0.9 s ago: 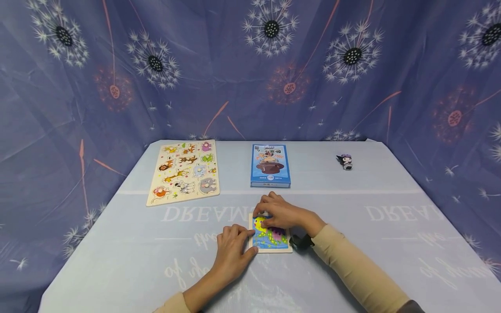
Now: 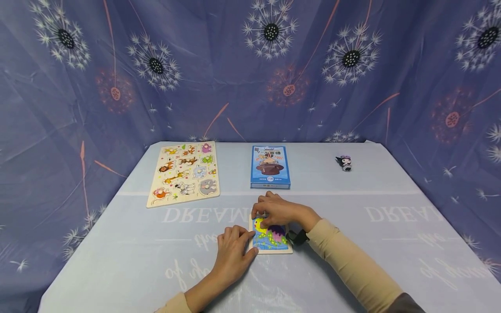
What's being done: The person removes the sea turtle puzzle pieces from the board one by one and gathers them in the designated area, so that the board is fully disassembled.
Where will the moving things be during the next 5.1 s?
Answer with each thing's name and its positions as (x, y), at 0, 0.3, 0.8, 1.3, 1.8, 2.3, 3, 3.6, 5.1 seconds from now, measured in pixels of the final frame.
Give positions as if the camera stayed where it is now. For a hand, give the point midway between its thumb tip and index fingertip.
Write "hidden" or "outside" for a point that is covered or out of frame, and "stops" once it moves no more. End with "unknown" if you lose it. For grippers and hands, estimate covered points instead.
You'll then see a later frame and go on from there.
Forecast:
blue corner puzzle piece with yellow turtle head: (259, 223) (259, 223) (259, 223) (259, 222) (258, 222) (258, 222) (274, 216) (308, 212) (310, 210)
right hand: (257, 225) (257, 225) (256, 222) (260, 224) (259, 223) (257, 223) (277, 217) (313, 213) (309, 213)

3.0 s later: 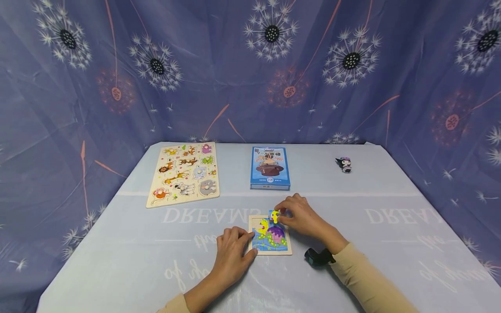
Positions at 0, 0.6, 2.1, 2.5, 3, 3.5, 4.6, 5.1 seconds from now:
blue corner puzzle piece with yellow turtle head: (274, 217) (308, 213) (310, 211) hidden hidden hidden (311, 213) (311, 213)
left hand: (255, 244) (256, 244) (265, 244) stops
right hand: (277, 218) (313, 215) (309, 214) (286, 220) (267, 226) (267, 228) (267, 223) (271, 225)

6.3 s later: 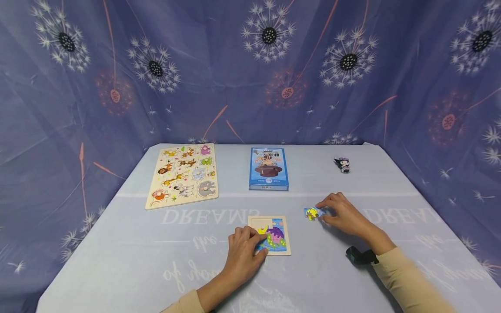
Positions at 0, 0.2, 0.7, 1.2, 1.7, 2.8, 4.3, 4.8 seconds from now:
left hand: (267, 245) (267, 245) (267, 245) (267, 245) (267, 245) (278, 245) stops
right hand: (320, 215) (327, 215) (328, 215) (328, 215) (297, 225) (278, 227) stops

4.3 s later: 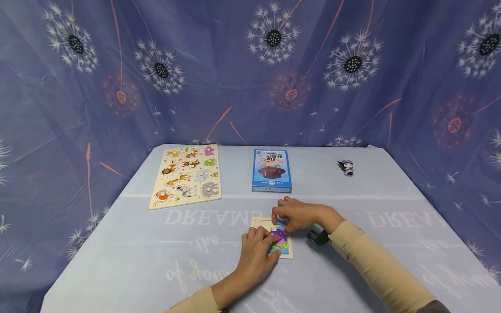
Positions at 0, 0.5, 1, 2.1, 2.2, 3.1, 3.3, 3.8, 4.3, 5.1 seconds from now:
blue corner puzzle piece with purple shell tip: (281, 226) (281, 225) (281, 226) (340, 216) stops
left hand: (280, 247) (280, 247) (280, 247) (280, 247) (281, 247) (279, 246) (271, 240) (256, 236) (257, 238) unknown
right hand: (280, 231) (281, 228) (282, 230) (344, 218) (348, 218) (344, 216) (325, 218) (277, 235) (263, 238) (262, 238)

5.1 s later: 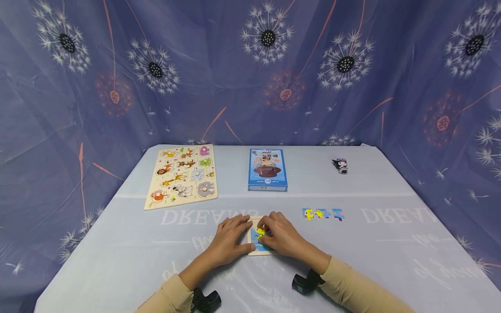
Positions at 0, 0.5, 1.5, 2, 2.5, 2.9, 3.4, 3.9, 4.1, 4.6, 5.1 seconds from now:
blue edge puzzle piece with yellow turtle chin: (257, 234) (257, 233) (300, 225) (312, 226) stops
right hand: (259, 237) (259, 237) (303, 229) (316, 230) (316, 230) (301, 232) (276, 235) (270, 237) stops

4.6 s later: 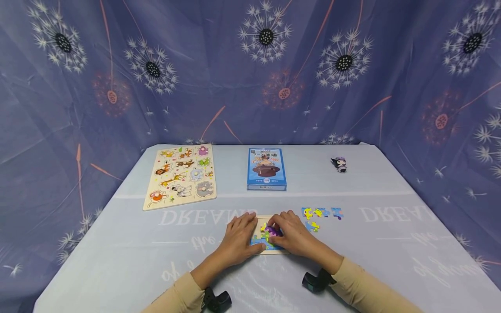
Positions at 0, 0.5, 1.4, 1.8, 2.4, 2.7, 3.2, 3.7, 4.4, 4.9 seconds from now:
yellow, green and purple turtle body puzzle piece: (268, 232) (267, 233) (267, 233) (283, 225) (324, 223) stops
right hand: (269, 237) (268, 236) (270, 235) (287, 227) (331, 226) (332, 226) (333, 227) (333, 229) (323, 230) (294, 233)

